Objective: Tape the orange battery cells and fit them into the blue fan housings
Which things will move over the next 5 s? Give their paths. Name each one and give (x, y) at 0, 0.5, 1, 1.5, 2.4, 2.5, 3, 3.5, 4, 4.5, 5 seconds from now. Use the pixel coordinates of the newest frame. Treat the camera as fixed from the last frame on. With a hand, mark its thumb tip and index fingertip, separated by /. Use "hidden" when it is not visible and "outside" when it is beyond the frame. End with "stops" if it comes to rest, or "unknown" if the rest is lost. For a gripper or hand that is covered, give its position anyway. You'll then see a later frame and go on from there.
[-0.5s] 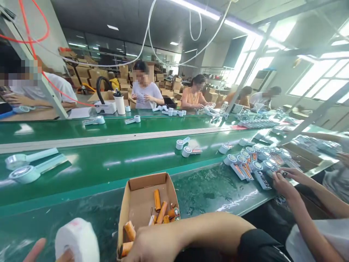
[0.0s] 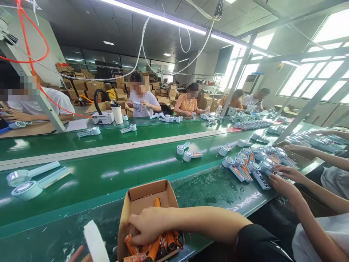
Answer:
white foam tape roll: hidden (114, 246) (129, 238) (134, 231) hidden hidden hidden hidden hidden outside outside
orange battery cell: (131, 244) (147, 186) (149, 205) (151, 212) (212, 179) (215, 177) (233, 181) (230, 182) (180, 162) (170, 168) (170, 169)
light blue fan housing: (183, 148) (183, 148) (183, 148) (183, 148) (183, 148) (183, 148) (200, 141) (183, 149) (165, 171) stops
right hand: (131, 249)/(132, 225) (146, 200)/(153, 190) (150, 221)/(144, 199) (152, 227)/(146, 212) (206, 188)/(205, 175) (211, 188)/(207, 173) (224, 196)/(225, 195) (222, 194)/(226, 196) (178, 167)/(181, 160) (170, 172)/(172, 165) (174, 174)/(171, 167)

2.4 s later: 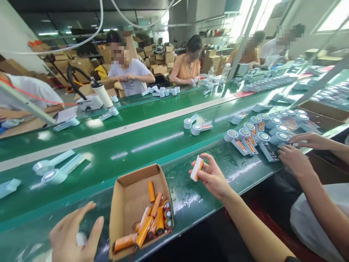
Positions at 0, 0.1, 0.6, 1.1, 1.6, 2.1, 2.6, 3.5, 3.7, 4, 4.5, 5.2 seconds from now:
white foam tape roll: hidden hidden hidden hidden hidden (59, 258) (59, 258) (76, 251) (79, 250) (70, 234) (101, 226) (107, 225)
orange battery cell: (197, 169) (204, 165) (227, 165) (224, 166) (164, 147) (158, 152) (160, 153) (182, 133) stops
orange battery cell: hidden hidden hidden hidden hidden hidden hidden hidden hidden hidden (135, 184) (122, 215)
light blue fan housing: (190, 122) (190, 122) (195, 116) (173, 129) (154, 156) (155, 155) (157, 153) (177, 136) stops
right hand: (197, 173)/(198, 157) (202, 171)/(201, 154) (219, 176)/(223, 172) (217, 174)/(223, 173) (167, 151)/(171, 141) (163, 154)/(165, 146) (168, 155)/(165, 148) (181, 169)/(183, 174) (145, 216)/(147, 205) outside (132, 196)/(134, 197) (115, 239)/(118, 229)

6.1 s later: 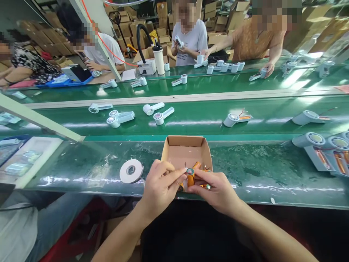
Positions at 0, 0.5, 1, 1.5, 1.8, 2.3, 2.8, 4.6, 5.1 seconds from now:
orange battery cell: (190, 178) (202, 191) (229, 147) (200, 125) (198, 128) (195, 128) hidden hidden hidden
light blue fan housing: (163, 116) (163, 116) (182, 127) (188, 128) (191, 128) (190, 127) (196, 126) (204, 128) (207, 129)
left hand: (182, 176)/(185, 172) (197, 136)/(197, 138) (176, 127)/(178, 130) (184, 128)/(185, 129) (187, 128)/(188, 128) (191, 121)/(192, 124) (195, 119)/(195, 124) (209, 121)/(205, 120) (214, 121)/(210, 121)
right hand: (187, 188)/(183, 180) (213, 188)/(205, 167) (230, 138)/(233, 135) (195, 123)/(193, 117) (196, 128)/(191, 121) (193, 129)/(191, 128) (197, 127)/(193, 127) (207, 128)/(206, 127) (208, 129)/(208, 127)

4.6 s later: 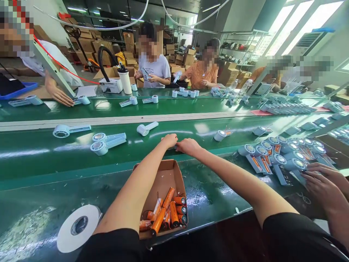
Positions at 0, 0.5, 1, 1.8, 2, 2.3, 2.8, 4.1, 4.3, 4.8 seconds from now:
white foam tape roll: (79, 226) (79, 226) (79, 226) (68, 235) (82, 234) (103, 233) (125, 228) (86, 222) (80, 221) (80, 221)
orange battery cell: hidden hidden (139, 230) (139, 230) (138, 230) (139, 194) (150, 216) (219, 159) (234, 165) (213, 141)
light blue fan housing: (176, 146) (179, 147) (199, 134) (209, 134) stops
light blue fan housing: (146, 128) (146, 128) (146, 128) (146, 128) (146, 128) (146, 128) (146, 128) (146, 128) (178, 125) (193, 148)
left hand: (180, 141)/(176, 140) (183, 141)/(180, 141) (114, 185)/(114, 185) (76, 256)/(74, 241) unknown
right hand: (178, 149)/(178, 147) (179, 149)/(179, 147) (198, 139)/(200, 135) outside (134, 232)/(139, 225) (137, 196)/(132, 187) (149, 229)/(138, 203) (220, 159)/(218, 151) (235, 165)/(234, 156) (212, 142)/(213, 136)

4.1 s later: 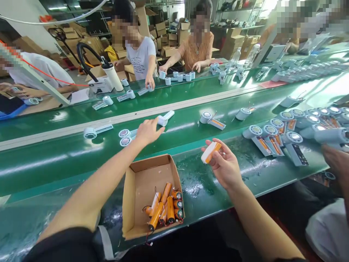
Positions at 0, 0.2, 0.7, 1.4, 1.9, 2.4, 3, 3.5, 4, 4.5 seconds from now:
white foam tape roll: (85, 226) (81, 225) (81, 225) (81, 225) (81, 225) (81, 225) (76, 236) outside (90, 247) (105, 242)
orange battery cell: (211, 151) (229, 156) (204, 131) (198, 141) (198, 140) hidden hidden (179, 168) stops
orange battery cell: hidden hidden hidden hidden hidden hidden hidden hidden (154, 214) (141, 199)
light blue fan housing: (165, 118) (169, 119) (186, 143) (191, 143) (192, 141) (195, 139) (192, 132) (168, 170) stops
left hand: (161, 129)/(157, 123) (170, 120)/(165, 117) (176, 144)/(181, 145) (188, 143)/(190, 143) (192, 136)/(194, 136) (198, 133)/(198, 133) (77, 250)/(82, 237) outside (103, 253)/(101, 246) (111, 251)/(118, 236)
right hand: (213, 151)/(213, 142) (231, 155)/(231, 144) (204, 132)/(207, 124) (196, 140)/(195, 134) (199, 143)/(196, 139) (195, 143)/(196, 140) (193, 132)/(195, 130) outside (156, 205)/(150, 211) (138, 202)/(133, 180)

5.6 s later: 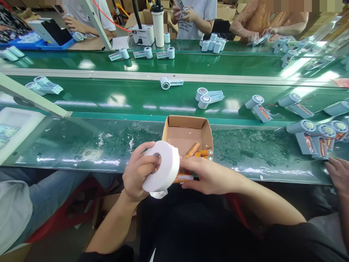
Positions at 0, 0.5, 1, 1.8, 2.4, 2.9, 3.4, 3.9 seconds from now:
white foam tape roll: (161, 167) (159, 155) (176, 166) (186, 164) (180, 172) (127, 144) stops
orange battery cell: (184, 177) (193, 172) (199, 154) (207, 155) (303, 114) (271, 140) (274, 141) (239, 116)
light blue fan housing: (210, 100) (210, 100) (210, 100) (210, 100) (210, 100) (210, 100) (255, 98) (234, 112)
left hand: (155, 167)/(155, 171) (163, 168)/(161, 161) (163, 174)/(180, 171) (178, 170)/(190, 167) (177, 183)/(180, 174) (200, 119)/(202, 115) (222, 108)/(227, 105) (215, 118)/(215, 119)
right hand: (183, 186)/(164, 168) (196, 193)/(186, 166) (196, 170)/(194, 148) (212, 160)/(209, 143) (288, 120)/(295, 114) (276, 139)/(277, 134) (279, 139)/(278, 134) (238, 115)/(239, 109)

